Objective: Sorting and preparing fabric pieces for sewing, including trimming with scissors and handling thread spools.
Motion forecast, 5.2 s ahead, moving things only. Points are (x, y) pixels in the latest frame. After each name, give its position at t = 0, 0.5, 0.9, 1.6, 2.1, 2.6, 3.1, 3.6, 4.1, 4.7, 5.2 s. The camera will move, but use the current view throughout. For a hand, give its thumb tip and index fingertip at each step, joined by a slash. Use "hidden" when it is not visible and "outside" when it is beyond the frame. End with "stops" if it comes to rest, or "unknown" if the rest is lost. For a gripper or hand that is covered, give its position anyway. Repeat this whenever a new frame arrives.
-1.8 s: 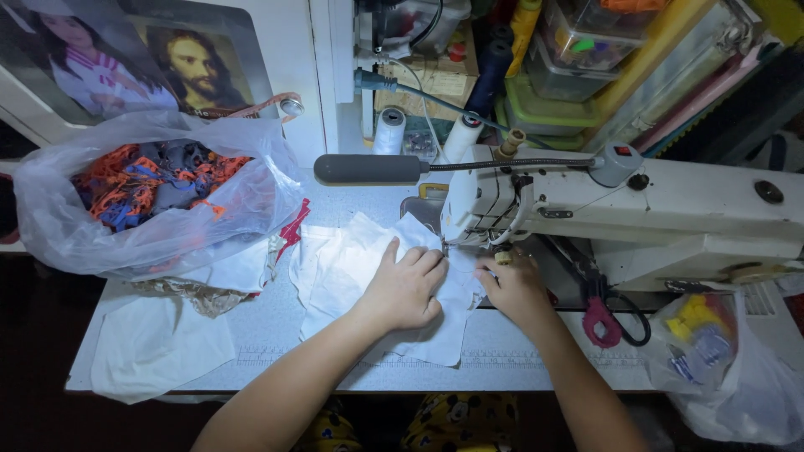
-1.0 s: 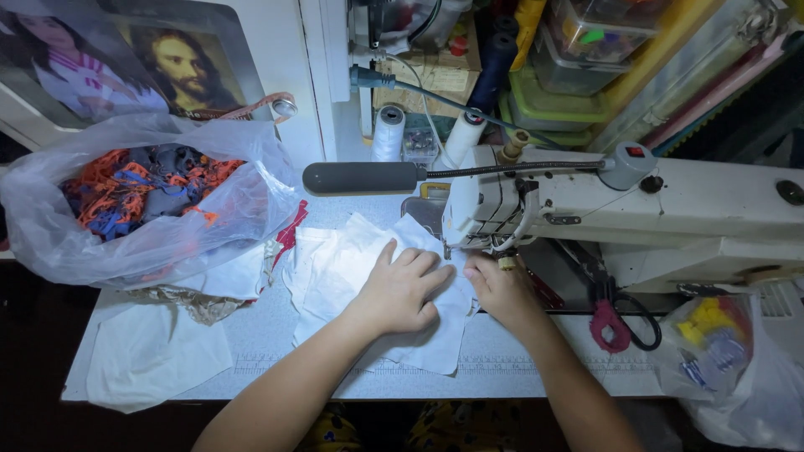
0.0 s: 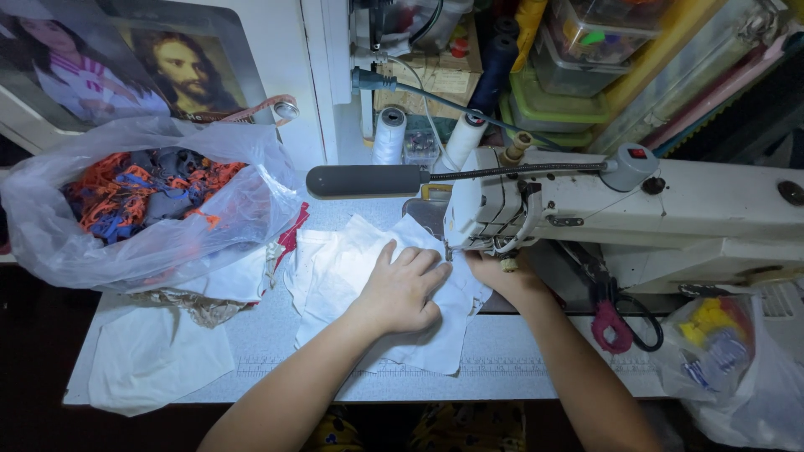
left hand: (426, 305)/(446, 270) (438, 301)/(445, 266) (445, 299)/(445, 265) (402, 297)/(391, 255) (350, 304)/(349, 269) (448, 321)/(449, 282) (447, 316)/(449, 278) (449, 313)/(449, 272) (450, 310)/(448, 264) (450, 313)/(448, 268) (447, 297)/(449, 265)
right hand: (516, 235)/(493, 222) (478, 248)/(496, 249) (455, 321)/(457, 287) (457, 321)/(464, 285) (456, 319)/(466, 282) (459, 321)/(467, 287) (459, 322)/(467, 287) (460, 314)/(467, 281) stops

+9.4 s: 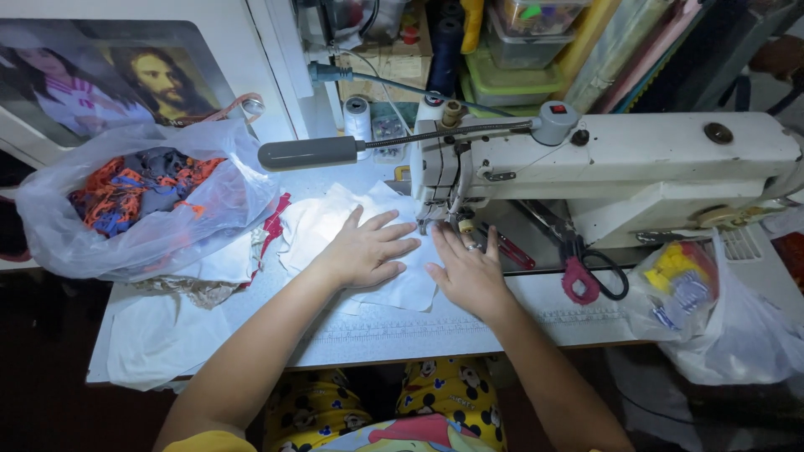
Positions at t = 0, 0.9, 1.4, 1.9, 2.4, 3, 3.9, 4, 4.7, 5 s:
layered white fabric pieces: (368, 245) (363, 257) (361, 258) (359, 258) (359, 255) (359, 259) (361, 253) (361, 252) stops
left hand: (404, 266)/(418, 243) (409, 258)/(418, 232) (408, 279)/(421, 250) (399, 272)/(409, 252) (401, 275)/(408, 253) (403, 283)/(395, 283) (404, 277)/(419, 253) (405, 274)/(420, 250) (409, 266)/(421, 244) (403, 269)/(418, 246)
right hand: (428, 266)/(434, 231) (442, 246)/(447, 227) (419, 292)/(425, 259) (415, 289)/(417, 282) (414, 264)/(421, 269) (423, 278)/(418, 281) (421, 304)/(412, 282) (422, 302)/(415, 279) (433, 286)/(421, 266) (436, 285)/(425, 266)

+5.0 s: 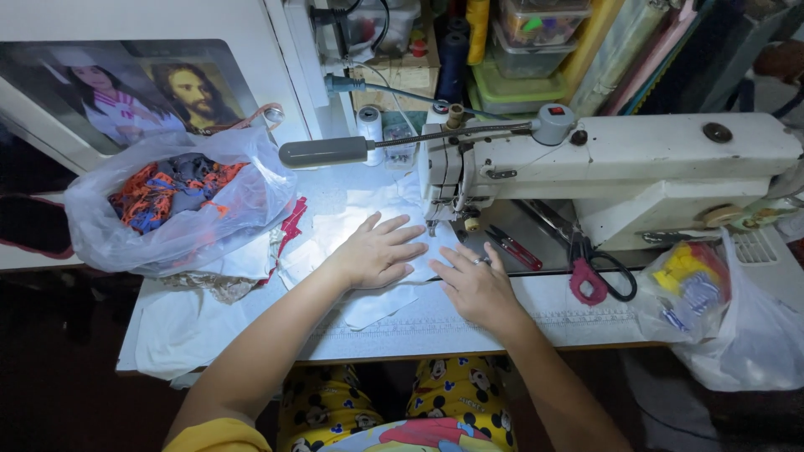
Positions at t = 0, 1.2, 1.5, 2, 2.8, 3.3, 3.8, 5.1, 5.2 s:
layered white fabric pieces: (374, 247) (385, 251) (382, 252) (380, 253) (380, 258) (387, 264) stops
left hand: (412, 269)/(427, 247) (413, 252)/(421, 237) (411, 255)/(421, 237) (414, 268)/(425, 252) (417, 267)/(427, 246) (422, 260)/(424, 238) (423, 269)/(429, 249) (429, 269)/(430, 244) (430, 270)/(433, 246)
right hand: (444, 284)/(433, 266) (447, 257)/(437, 244) (436, 256)/(435, 249) (436, 285)/(427, 271) (440, 283)/(435, 266) (453, 268)/(440, 253) (451, 271)/(438, 257) (463, 258)/(443, 245) (465, 257)/(447, 242)

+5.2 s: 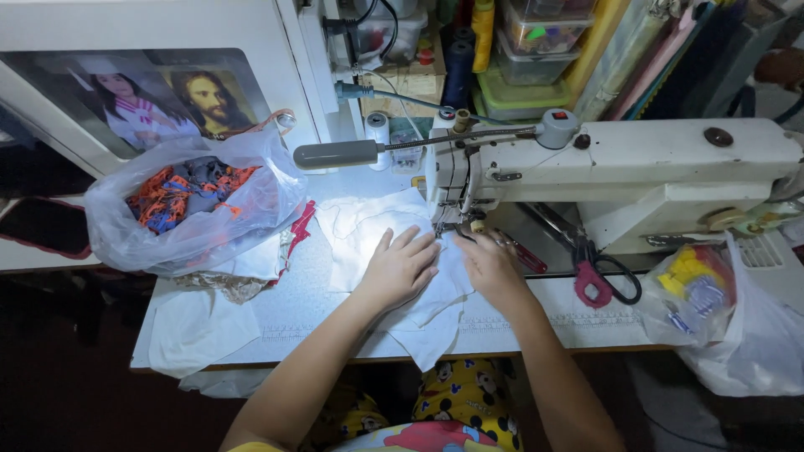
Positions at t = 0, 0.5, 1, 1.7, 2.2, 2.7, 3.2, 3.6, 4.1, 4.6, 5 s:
layered white fabric pieces: (396, 266) (395, 264) (393, 259) (391, 257) (390, 249) (393, 256) (393, 254) (390, 254) (393, 253) (387, 253) (384, 249)
left hand: (436, 270)/(439, 246) (435, 286)/(441, 259) (422, 284)/(435, 252) (418, 283)/(433, 251) (418, 273)/(431, 243) (433, 268)/(434, 237) (425, 270)/(433, 244) (421, 270)/(432, 251) (426, 263)/(430, 242) (427, 265)/(437, 244) (430, 280)/(438, 258)
right hand: (470, 258)/(453, 243) (462, 274)/(450, 258) (452, 279)/(443, 266) (450, 277)/(442, 262) (450, 267)/(442, 255) (464, 250)/(449, 240) (435, 302)/(434, 279) (434, 302)/(431, 277) (449, 283)/(439, 265) (460, 270)/(442, 255) (454, 274)/(448, 260)

